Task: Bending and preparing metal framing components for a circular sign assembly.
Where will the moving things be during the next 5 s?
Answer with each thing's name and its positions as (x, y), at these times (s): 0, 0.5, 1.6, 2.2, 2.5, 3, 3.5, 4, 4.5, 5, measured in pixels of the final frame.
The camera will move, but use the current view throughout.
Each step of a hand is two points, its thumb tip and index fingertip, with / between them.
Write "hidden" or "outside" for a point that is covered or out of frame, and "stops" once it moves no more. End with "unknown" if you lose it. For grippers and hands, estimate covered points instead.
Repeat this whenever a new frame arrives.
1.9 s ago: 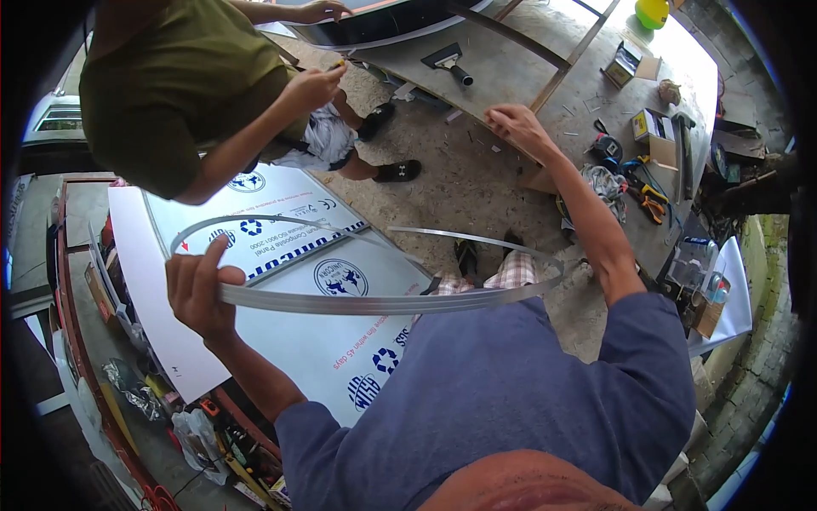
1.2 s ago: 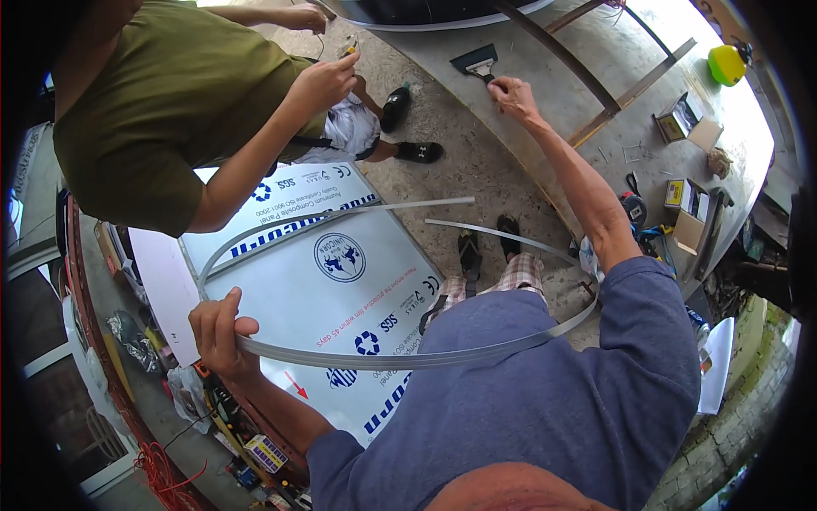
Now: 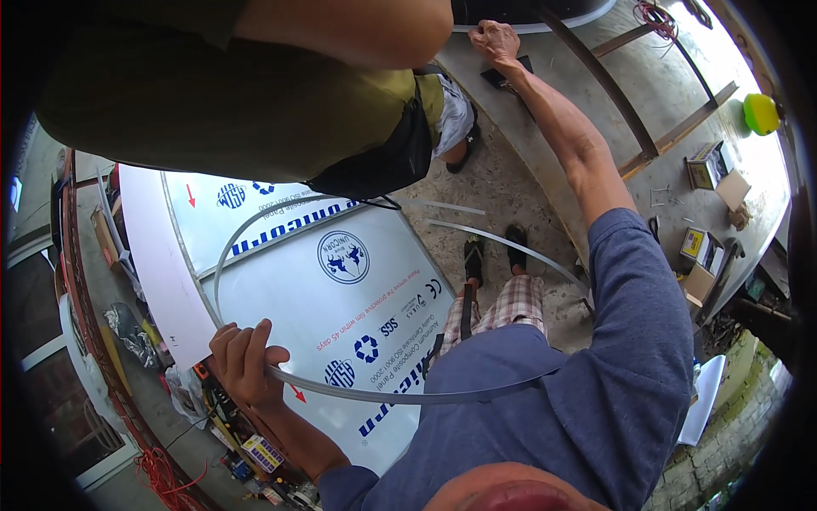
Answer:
curved aluminum strip: (389, 399) (399, 394) (406, 370) (405, 361) (406, 356) (408, 352) (401, 352) (406, 346) (400, 348) (387, 336)
left hand: (292, 348)/(264, 324) (305, 345)/(277, 326) (318, 317)/(295, 308) (322, 303)/(297, 293) (324, 297)/(299, 289) (321, 290)/(301, 285) (314, 288)/(297, 283) (315, 282)/(301, 279) (309, 285)/(298, 283) (307, 280)/(295, 279)
right hand: (474, 25)/(479, 26) (466, 2)/(474, 9) (450, 8)/(449, 9) outside/(442, 6) outside/(448, 2) (471, 7)/(474, 10) outside/(464, 1) (479, 12)/(481, 12) (457, 1)/(466, 4) outside/(492, 2)

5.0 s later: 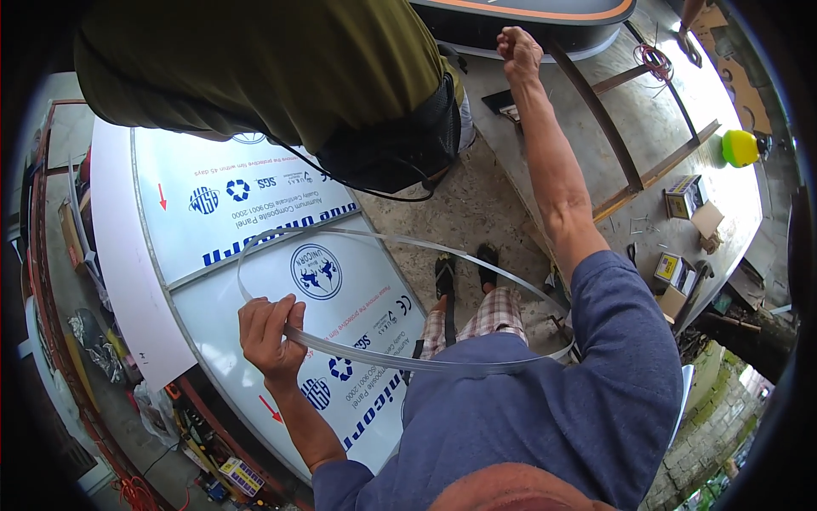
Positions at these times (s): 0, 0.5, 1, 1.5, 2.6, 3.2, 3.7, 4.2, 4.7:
curved aluminum strip: (389, 362) (391, 360) (396, 366) (403, 362) (415, 370) (421, 361) (425, 342) (428, 351) (463, 344)
left hand: (302, 303)/(289, 302) (309, 300)/(296, 299) (306, 310)/(295, 308) (314, 303)/(302, 301) (313, 312)/(304, 310) (324, 310)/(312, 308) (343, 296)/(332, 292) (384, 356)/(393, 319) (512, 104)/(510, 103)
right hand: (503, 26)/(503, 28) (483, 42)/(486, 43) (483, 18)/(495, 29) (474, 17)/(498, 29) (481, 25)/(496, 30) (523, 58)/(518, 58) (541, 267)/(529, 259) (494, 384)/(480, 359) (502, 359)/(477, 346)

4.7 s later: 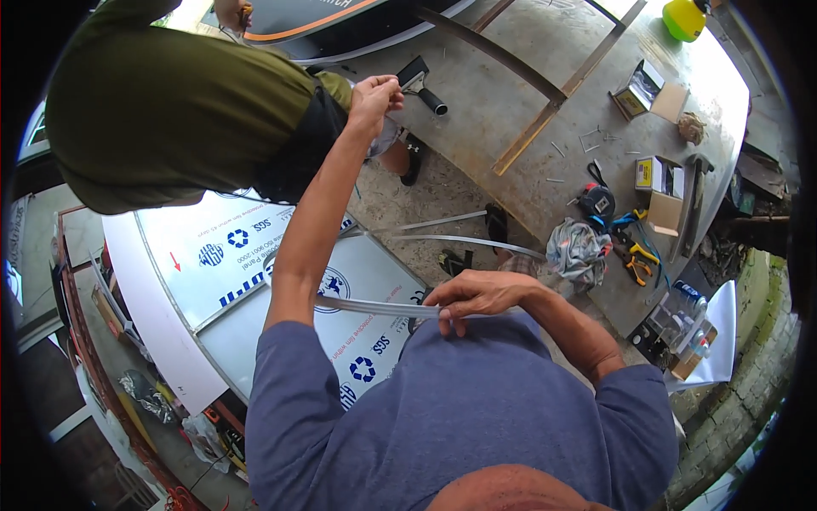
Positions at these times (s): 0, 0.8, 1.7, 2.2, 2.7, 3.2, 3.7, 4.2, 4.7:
curved aluminum strip: (402, 309) (409, 274) (411, 268) (413, 264) (415, 261) (419, 257) (422, 256) (414, 249) (403, 267)
left hand: (398, 80)/(399, 80) (373, 50)/(375, 53) (376, 50)/(374, 51) (381, 60)/(380, 64) (376, 45)/(373, 44) (369, 41)/(364, 44) (379, 55)/(375, 54) (395, 67)/(396, 66) (480, 125)/(469, 134)
right hand: (443, 317)/(423, 310) (445, 278)/(424, 278) (443, 270)/(425, 275) (440, 267)/(428, 276) (443, 261)/(428, 270) (444, 256)/(430, 264) (440, 257)/(424, 259) (442, 251)/(428, 258) (431, 268)/(418, 271)

